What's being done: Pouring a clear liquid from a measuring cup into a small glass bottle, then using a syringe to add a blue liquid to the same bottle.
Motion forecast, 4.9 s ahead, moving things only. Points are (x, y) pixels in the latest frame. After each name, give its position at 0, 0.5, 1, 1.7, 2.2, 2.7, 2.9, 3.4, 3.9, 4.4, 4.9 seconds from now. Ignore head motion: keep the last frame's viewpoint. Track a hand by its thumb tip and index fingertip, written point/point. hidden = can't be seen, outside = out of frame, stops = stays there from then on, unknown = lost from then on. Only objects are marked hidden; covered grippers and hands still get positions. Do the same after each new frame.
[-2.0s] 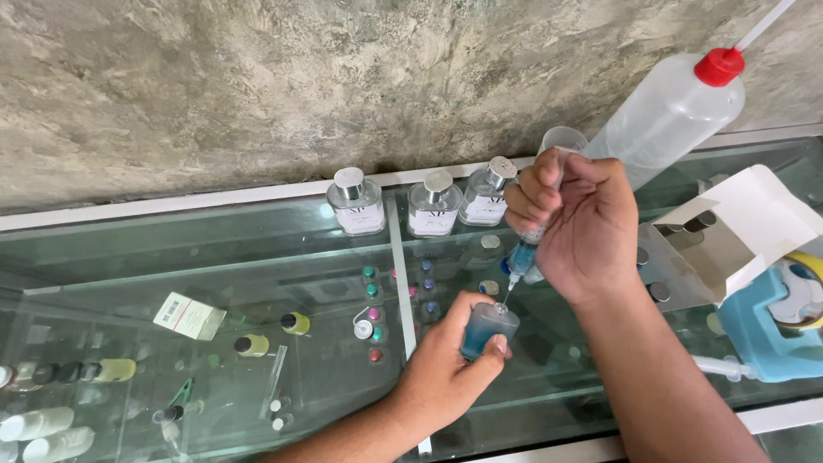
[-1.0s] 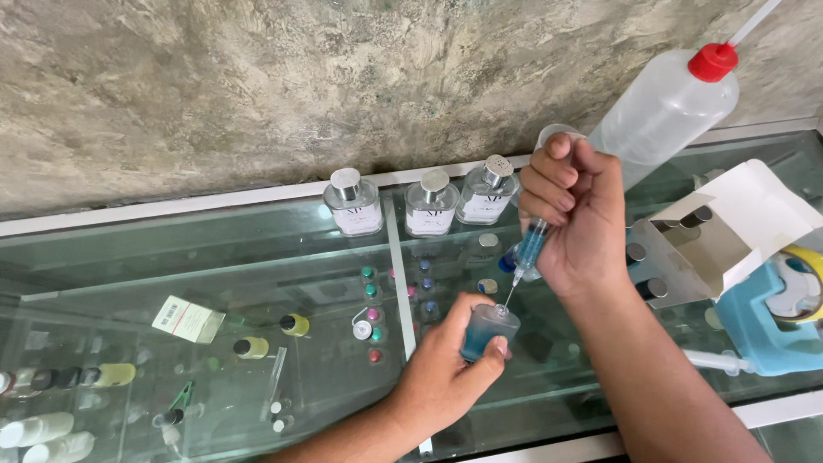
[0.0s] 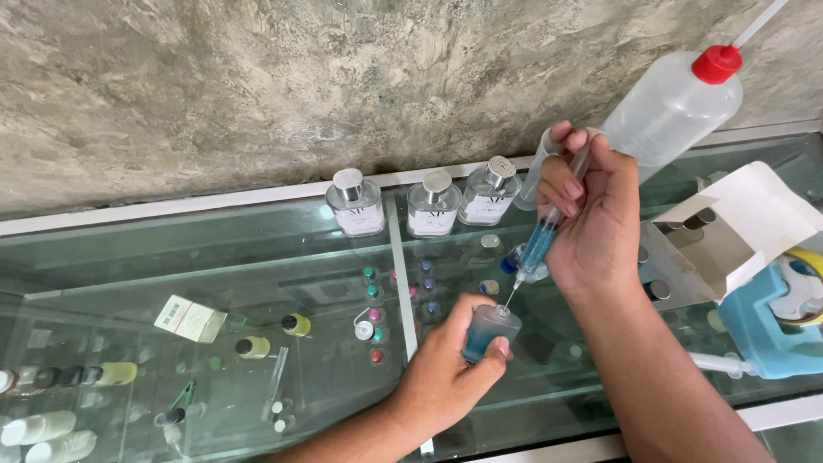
clear plastic syringe with needle: (550, 219) (569, 219) (549, 210) (552, 213) (555, 213) (558, 212) (558, 213) (559, 220) (557, 223) (554, 228) (553, 230)
right hand: (594, 142)/(580, 146) (621, 132)/(608, 150) (604, 139)/(557, 96) (607, 133)/(588, 118) (614, 133)/(588, 126) (623, 130)/(594, 137) (626, 134)/(596, 141) (605, 135)/(594, 160) (597, 154)/(589, 148) (589, 164)/(590, 150) (574, 181)/(589, 150)

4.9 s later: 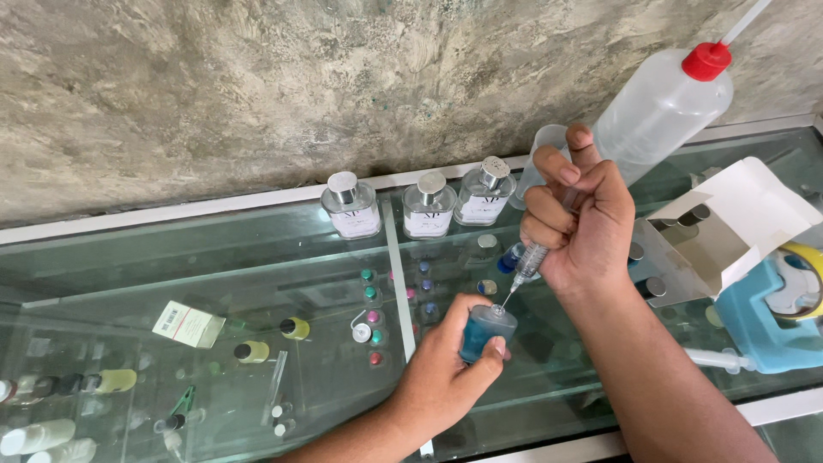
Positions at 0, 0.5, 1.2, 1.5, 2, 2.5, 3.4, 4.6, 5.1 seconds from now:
clear plastic syringe with needle: (547, 229) (508, 218) (542, 207) (532, 212) (532, 216) (534, 216) (539, 220) (546, 215) (556, 214)
right hand: (567, 180)/(581, 148) (526, 181)/(518, 156) (575, 142)/(552, 147) (558, 158)/(547, 167) (560, 152)/(537, 162) (567, 149)/(554, 169) (582, 142)/(571, 165) (599, 135)/(565, 162) (607, 129)/(586, 155)

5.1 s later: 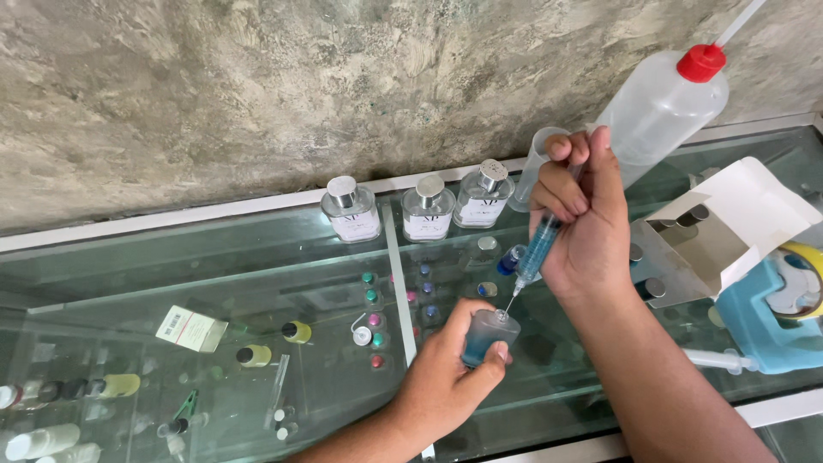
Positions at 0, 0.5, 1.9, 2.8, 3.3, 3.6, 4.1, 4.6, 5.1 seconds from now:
clear plastic syringe with needle: (553, 217) (564, 210) (563, 202) (564, 207) (561, 222) (561, 220) (562, 225) (632, 228) (765, 373)
left hand: (504, 348)/(499, 326) (502, 345)/(499, 323) (496, 338)/(494, 316) (501, 336)/(497, 315) (509, 337)/(501, 316) (506, 337)/(501, 315) (503, 333)/(499, 310) (500, 331)/(494, 302) (505, 346)/(500, 313)
right hand: (603, 133)/(582, 159) (624, 126)/(590, 140) (635, 128)/(615, 123) (635, 127)/(605, 147) (605, 139)/(598, 139) (595, 154)/(602, 142) (586, 172)/(608, 142) (685, 214)/(691, 171) outside

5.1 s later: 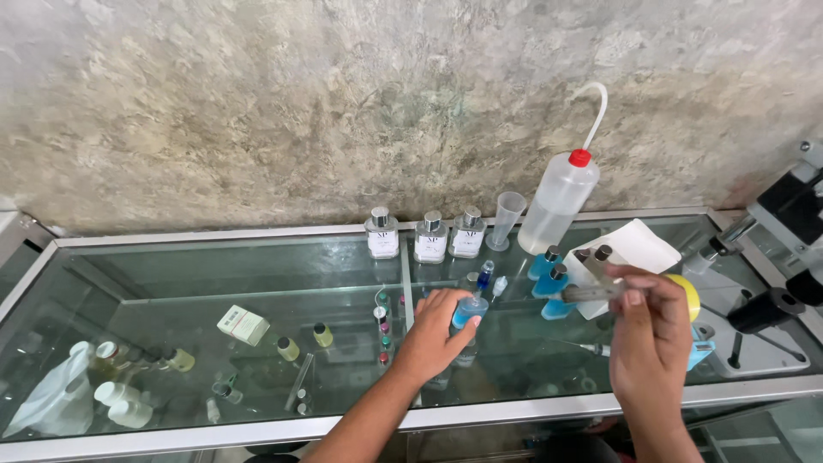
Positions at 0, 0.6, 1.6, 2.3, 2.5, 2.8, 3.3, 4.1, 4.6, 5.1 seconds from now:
clear plastic syringe with needle: (593, 293) (560, 337) (503, 352) (477, 337) (478, 334) (475, 336) (482, 322) (480, 327) (461, 327) (520, 377)
left hand: (475, 319)/(474, 302) (476, 332)/(472, 314) (494, 307)/(507, 332) (459, 278)/(483, 303) (472, 283)/(489, 307) (461, 275)/(479, 299) (486, 303)/(503, 338) (492, 326)/(505, 352) (455, 291)/(482, 326) (454, 387)/(460, 375)
right hand: (637, 292)/(626, 285) (584, 362)/(586, 355) (509, 361)/(503, 383) (486, 383)/(482, 406) (489, 382)/(482, 405) (488, 392)/(480, 419) (498, 385)/(490, 410) (504, 383)/(488, 381) (489, 413)/(482, 411) (552, 389)/(536, 365)

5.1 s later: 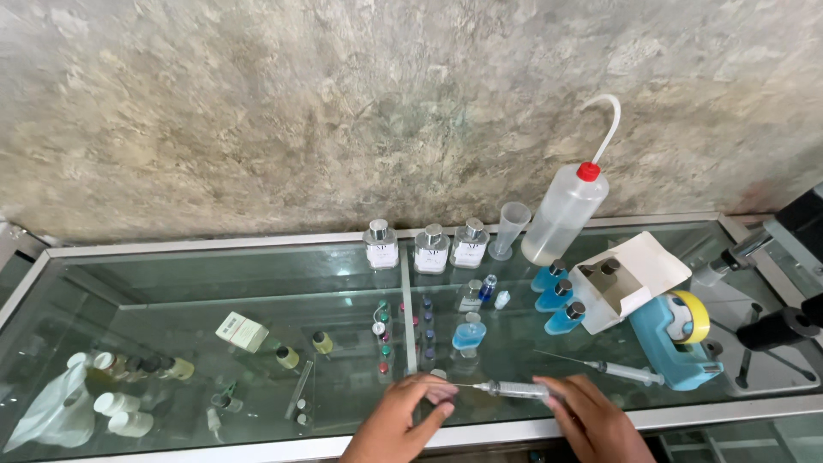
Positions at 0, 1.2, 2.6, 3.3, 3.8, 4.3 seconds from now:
clear plastic syringe with needle: (517, 390) (536, 386) (680, 335) (540, 318) (525, 323) (554, 284)
small vial of dark blue liquid: (487, 289) (487, 289) (487, 308) (456, 400) (459, 398) (430, 384)
left hand: (452, 406)/(458, 392) (407, 391)/(410, 395) (492, 323)/(493, 308) (466, 417)/(470, 391) (469, 417)/(470, 386) (436, 394)/(437, 373)
right hand: (549, 405)/(533, 379) (566, 401)/(558, 383) (709, 328)/(694, 326) (570, 291)/(549, 299) (555, 301)/(526, 299) (594, 261)/(543, 264)

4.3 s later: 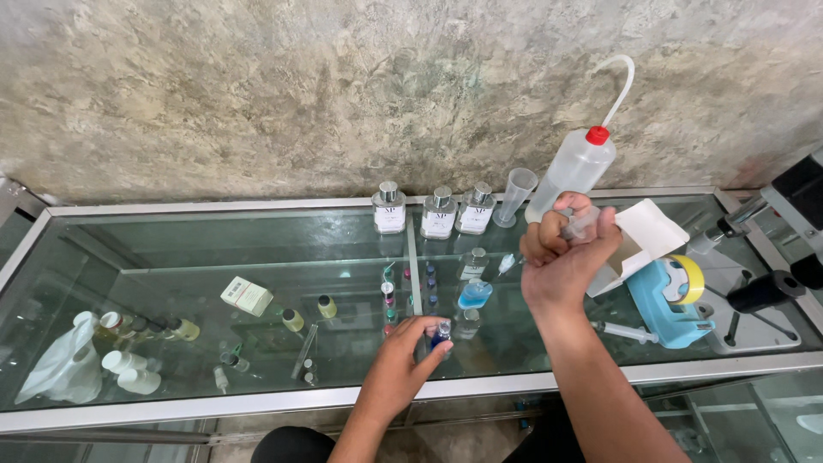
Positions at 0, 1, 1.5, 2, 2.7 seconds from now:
clear plastic syringe with needle: (568, 233) (566, 237) (505, 269) (506, 265) (546, 238)
right hand: (609, 210)/(559, 213) (584, 229)/(565, 226) (517, 256)/(503, 260) (521, 257)/(501, 244) (564, 218)/(537, 223)

